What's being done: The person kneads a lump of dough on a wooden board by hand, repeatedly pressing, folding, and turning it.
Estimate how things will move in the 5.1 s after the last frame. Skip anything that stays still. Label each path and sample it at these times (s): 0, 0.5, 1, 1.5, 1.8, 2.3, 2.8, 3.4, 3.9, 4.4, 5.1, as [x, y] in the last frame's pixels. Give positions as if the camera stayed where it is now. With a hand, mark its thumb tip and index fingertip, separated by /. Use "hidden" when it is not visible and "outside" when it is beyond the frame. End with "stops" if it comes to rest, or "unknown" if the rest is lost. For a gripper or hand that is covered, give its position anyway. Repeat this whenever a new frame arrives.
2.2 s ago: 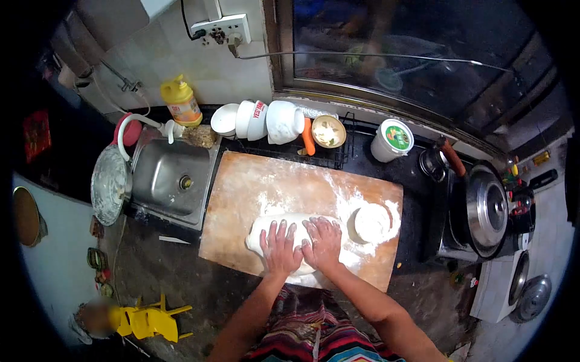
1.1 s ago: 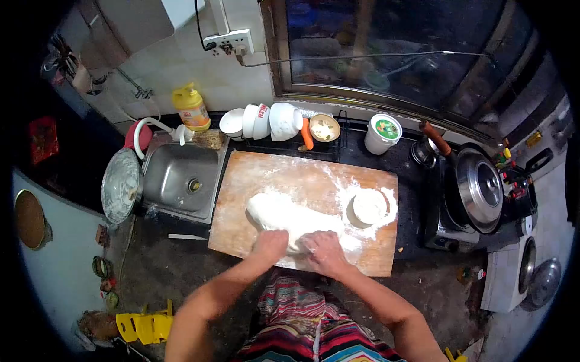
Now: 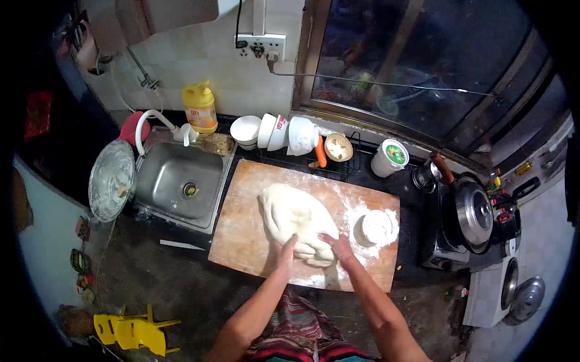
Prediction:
large lump of white dough: [298, 224] [322, 226] [321, 218] [323, 222] [318, 244] [315, 233] [305, 222] [315, 247] [305, 208] [306, 225] [310, 222]
left hand: [297, 236]/[287, 232] [346, 236]/[340, 221] [311, 197]/[304, 172] [317, 210]/[319, 200] [326, 269]/[326, 259] [312, 232]/[306, 217] [299, 179]/[296, 184] [322, 251]/[316, 232] [318, 175]/[313, 178] [312, 212]/[307, 206] [315, 203]/[308, 197]
right hand: [321, 236]/[323, 235] [349, 254]/[338, 257] [307, 221]/[314, 229] [317, 222]/[320, 230] [323, 221]/[328, 209] [314, 239]/[317, 221] [309, 195]/[315, 186] [333, 262]/[332, 231] [328, 198]/[339, 186] [328, 249]/[331, 233] [407, 292]/[415, 258]

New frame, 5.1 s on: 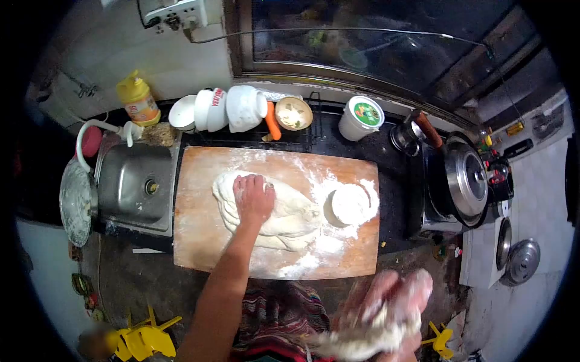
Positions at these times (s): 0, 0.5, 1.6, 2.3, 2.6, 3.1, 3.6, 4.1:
large lump of white dough: [267, 211] [267, 210] [267, 198] [257, 215] [254, 199] [254, 194] [256, 222] [267, 236]
left hand: [270, 187]/[261, 180] [271, 184]/[261, 178] [287, 162]/[284, 161] [263, 216]/[258, 205] [265, 180]/[265, 171] [239, 150]/[246, 160] [256, 220]/[246, 213] [275, 243]/[265, 223]
right hand: [361, 359]/[377, 319] [354, 357]/[353, 343] [294, 189]/[301, 169] [262, 253]/[275, 212] [261, 216]/[275, 176] [263, 189]/[277, 163] [284, 237]/[270, 213] [286, 258]/[279, 225]

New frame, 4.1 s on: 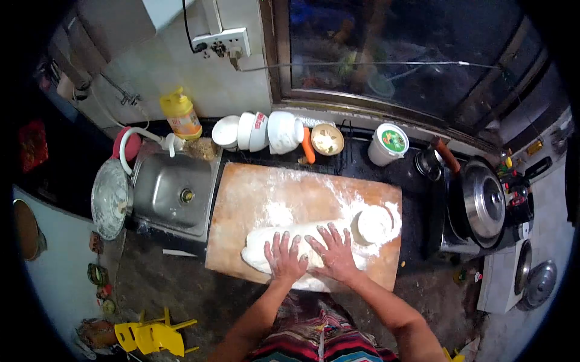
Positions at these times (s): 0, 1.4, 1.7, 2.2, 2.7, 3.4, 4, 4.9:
large lump of white dough: [297, 248] [276, 235] [278, 211] [277, 216] [280, 229] [259, 232] [271, 225] [280, 228]
left hand: [304, 255]/[296, 236] [294, 233]/[289, 219] [297, 186]/[292, 183] [281, 231]/[285, 231] [290, 239]/[272, 226] [258, 274]/[248, 262] [296, 252]/[280, 240] [270, 198]/[262, 182]
right hand: [312, 268]/[310, 238] [307, 258]/[308, 225] [304, 221]/[321, 199] [306, 230]/[319, 210] [356, 246]/[363, 227] [322, 236]/[330, 219] [294, 266]/[298, 249] [264, 246]/[268, 246]

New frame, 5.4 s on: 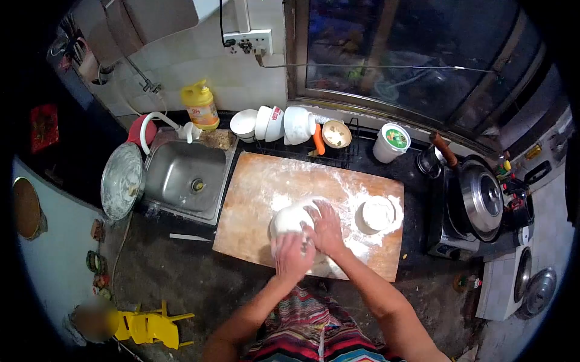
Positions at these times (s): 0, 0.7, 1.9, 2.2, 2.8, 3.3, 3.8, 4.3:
large lump of white dough: [298, 232] [295, 201] [296, 209] [295, 200] [300, 240] [295, 206] [295, 199] [304, 211]
left hand: [308, 245]/[303, 236] [283, 163]/[282, 168] [292, 188]/[286, 183] [289, 163]/[287, 167] [316, 239]/[308, 226] [309, 182]/[303, 176] [283, 226]/[281, 228] [334, 219]/[327, 201]
right hand: [303, 225]/[308, 208] [293, 167]/[299, 163] [305, 188]/[308, 179] [304, 165]/[310, 167] [330, 261]/[324, 226] [318, 212]/[328, 187] [313, 193]/[334, 178] [322, 233]/[321, 236]

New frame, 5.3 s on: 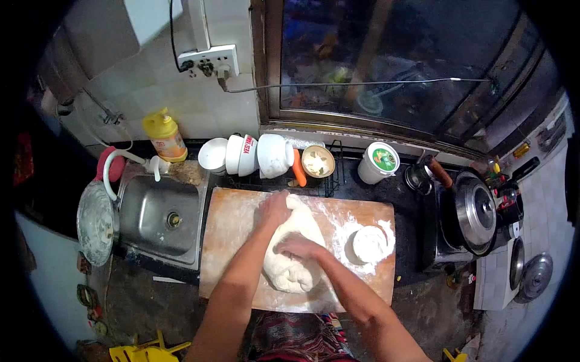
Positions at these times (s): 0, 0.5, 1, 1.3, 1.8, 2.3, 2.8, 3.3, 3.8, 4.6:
large lump of white dough: [294, 244] [289, 283] [289, 261] [281, 235] [296, 267] [294, 265] [282, 227] [292, 276] [279, 254] [279, 254]
left hand: [291, 209]/[285, 193] [313, 306]/[307, 288] [291, 259]/[281, 246] [272, 207]/[267, 203] [295, 250]/[284, 240] [293, 262]/[284, 248] [270, 192]/[268, 197] [281, 295]/[279, 292] [283, 256]/[282, 253] [282, 266]/[263, 248]
right hand: [277, 247]/[281, 251] [296, 271]/[295, 255] [292, 260]/[291, 242] [285, 208]/[288, 202] [313, 290]/[312, 278] [302, 265]/[302, 246] [293, 197]/[297, 199] [313, 307]/[306, 294] [302, 265]/[311, 229] [301, 260]/[295, 263]

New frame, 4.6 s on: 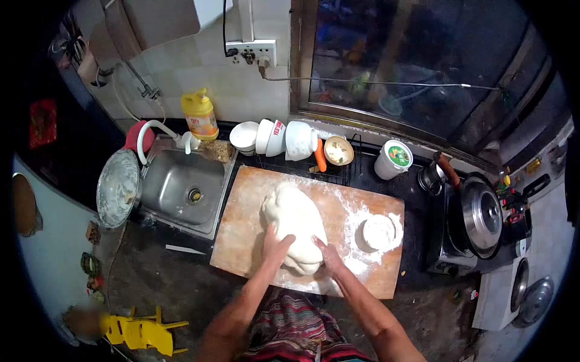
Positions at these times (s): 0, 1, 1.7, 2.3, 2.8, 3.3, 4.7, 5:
large lump of white dough: [295, 227] [311, 213] [305, 255] [297, 221] [300, 232] [297, 243] [314, 236] [321, 233]
left hand: [296, 235]/[281, 220] [318, 195]/[307, 179] [308, 272]/[305, 260] [300, 199]/[293, 193] [293, 213]/[290, 207] [301, 260]/[299, 259] [347, 244]/[338, 225] [353, 230]/[338, 224]
right hand: [313, 236]/[308, 241] [306, 214]/[311, 218] [321, 273]/[319, 238] [311, 216]/[315, 192] [319, 243]/[318, 220] [325, 265]/[324, 230] [332, 255]/[332, 253] [341, 259]/[349, 254]

